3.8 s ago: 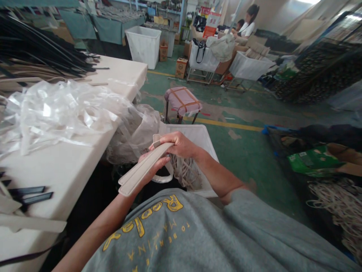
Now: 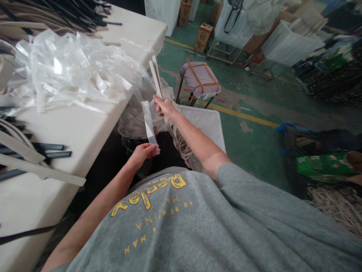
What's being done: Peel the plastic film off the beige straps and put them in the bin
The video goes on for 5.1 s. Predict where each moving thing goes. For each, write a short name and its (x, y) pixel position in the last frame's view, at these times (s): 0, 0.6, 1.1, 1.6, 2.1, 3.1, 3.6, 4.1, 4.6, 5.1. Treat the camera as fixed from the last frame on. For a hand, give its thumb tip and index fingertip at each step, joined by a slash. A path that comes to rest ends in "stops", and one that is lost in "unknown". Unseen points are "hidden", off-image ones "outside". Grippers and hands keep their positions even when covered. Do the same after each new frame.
beige strap: (163, 106) (174, 159) (173, 157) (180, 155) (184, 153) (161, 151) (155, 145) (152, 143) (155, 144) (168, 154)
beige strap: (165, 104) (176, 154) (176, 151) (189, 146) (199, 147) (176, 154) (178, 148) (184, 140) (193, 129) (206, 143)
clear plastic film sleeve: (149, 125) (145, 137) (147, 135) (154, 140) (152, 141) (150, 148) (147, 144) (146, 142) (149, 143) (166, 153)
left hand: (158, 145)/(158, 147) (144, 135)/(147, 136) (148, 135)/(150, 138) (161, 146)/(163, 146) (171, 150)/(170, 151) (165, 152)/(165, 152) (156, 147)/(155, 146) (154, 145)/(154, 145) (155, 146)/(155, 145) (155, 144)/(161, 141)
right hand: (152, 96)/(154, 106) (170, 161)/(176, 170) (169, 159)/(175, 169) (181, 153)/(175, 143) (192, 154)/(185, 142) (179, 155)/(170, 144) (176, 150)/(169, 140) (177, 147)/(171, 138) (179, 136)/(172, 132) (187, 157)/(184, 159)

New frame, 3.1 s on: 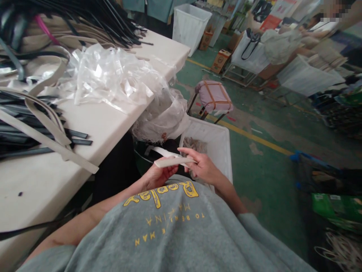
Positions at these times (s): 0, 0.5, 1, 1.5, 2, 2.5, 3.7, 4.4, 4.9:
beige strap: (170, 155) (165, 149) (163, 146) (165, 148) (176, 159) (185, 179) (186, 172) (182, 164) (202, 157)
beige strap: (184, 160) (187, 155) (193, 148) (203, 140) (215, 154) (237, 135) (214, 118) (227, 124) (243, 130)
clear plastic film sleeve: (159, 150) (158, 146) (157, 145) (160, 145) (175, 158) (185, 179) (186, 172) (182, 166) (202, 159)
left hand: (173, 157)/(173, 157) (165, 150)/(164, 150) (163, 148)/(164, 148) (164, 149)/(165, 148) (165, 148)/(170, 146) (178, 151)/(179, 151) (187, 144)/(189, 146) (187, 150)/(189, 154) (178, 147)/(177, 141)
right hand: (187, 162)/(179, 150) (185, 156)/(179, 146) (186, 154)/(181, 145) (189, 144)/(182, 140) (195, 165)/(191, 166) (220, 140)/(214, 143) (196, 120)/(187, 122) (210, 122)/(199, 126) (230, 122)/(221, 123)

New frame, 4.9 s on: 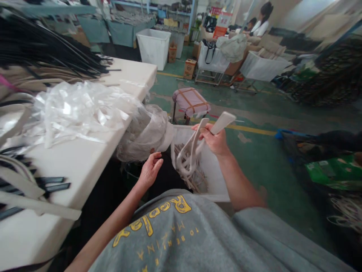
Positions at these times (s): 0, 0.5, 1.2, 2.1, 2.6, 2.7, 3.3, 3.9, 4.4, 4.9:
beige strap: (213, 131) (189, 127) (128, 117) (135, 128) (149, 150) (148, 151) (145, 146) (146, 152) (164, 178) (162, 178)
clear plastic film sleeve: hidden hidden (118, 119) (122, 127) (133, 143) (133, 143) (137, 150) (136, 153) (138, 159) (138, 156)
left hand: (163, 161)/(161, 155) (146, 158)/(145, 156) (142, 155)/(143, 155) (130, 151)/(136, 151) (137, 158)/(136, 156) (138, 159)/(137, 158) (143, 164)/(144, 161) (143, 161)/(143, 163) (138, 156)/(138, 160) (141, 157)/(141, 161)
right hand: (199, 127)/(194, 129) (178, 130)/(176, 132) (118, 125)/(122, 128) (130, 136)/(134, 141) (142, 156)/(145, 162) (142, 155)/(144, 159) (138, 150)/(137, 153) (140, 146)/(145, 154) (160, 186)/(172, 198) (158, 182)/(169, 196)

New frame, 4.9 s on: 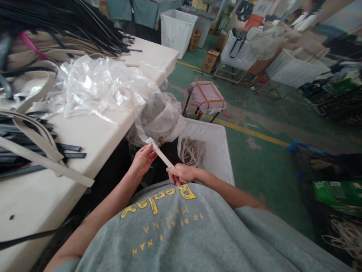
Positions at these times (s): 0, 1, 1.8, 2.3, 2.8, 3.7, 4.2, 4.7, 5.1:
beige strap: (171, 166) (178, 164) (167, 158) (159, 156) (159, 155) (166, 156) (195, 180) (187, 184) (176, 169)
clear plastic film sleeve: (150, 141) (148, 157) (151, 158) (153, 155) (155, 155) (163, 155) (195, 180) (187, 184) (176, 171)
left hand: (153, 143)/(152, 146) (171, 167)/(170, 168) (164, 161)/(162, 161) (165, 159)/(162, 159) (166, 159)/(165, 159) (173, 166)/(170, 167) (156, 148)/(161, 147) (172, 152)/(174, 156) (174, 146)/(174, 141)
right hand: (166, 170)/(175, 184) (183, 164)/(175, 155) (184, 162)/(177, 152) (180, 160)/(173, 152) (174, 158)/(168, 151) (174, 172)/(165, 165) (254, 179)/(245, 184) (188, 131)/(181, 137) (169, 128)/(159, 132)

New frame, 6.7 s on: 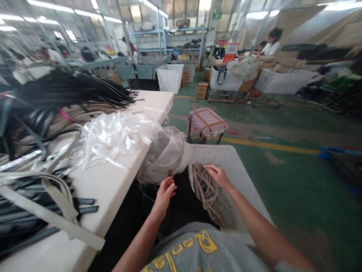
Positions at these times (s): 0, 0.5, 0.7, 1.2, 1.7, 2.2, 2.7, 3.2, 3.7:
clear plastic film sleeve: hidden (144, 138) (143, 139) (148, 163) (165, 183) (165, 192) (159, 182) (153, 195) (151, 187)
left hand: (175, 183)/(171, 179) (165, 175)/(165, 174) (164, 174)/(164, 173) (152, 171)/(156, 170) (160, 176)/(162, 174) (153, 175)/(154, 175) (146, 177)/(147, 175) (156, 193)/(159, 189) outside
right hand: (206, 168)/(204, 168) (151, 143)/(153, 144) (145, 140)/(149, 144) (154, 169)/(159, 173) (170, 190)/(174, 194) (180, 206)/(185, 212) (191, 189)/(195, 193) (152, 178)/(152, 188) (149, 174)/(153, 178)

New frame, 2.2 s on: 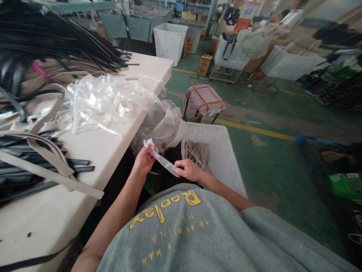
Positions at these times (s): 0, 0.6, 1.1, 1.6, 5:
clear plastic film sleeve: (161, 159) (156, 149) (150, 157) (148, 151) hidden
bunch of beige straps: (48, 159) (48, 159) (48, 159) (48, 159) (22, 161)
left hand: (150, 144)/(151, 144) (143, 142)/(144, 141) (154, 156)/(157, 153) (137, 246)/(144, 240) unknown
right hand: (174, 171)/(178, 175) (185, 159)/(187, 162) (149, 144)/(149, 153) (146, 140)/(150, 144) (18, 179)/(9, 173)

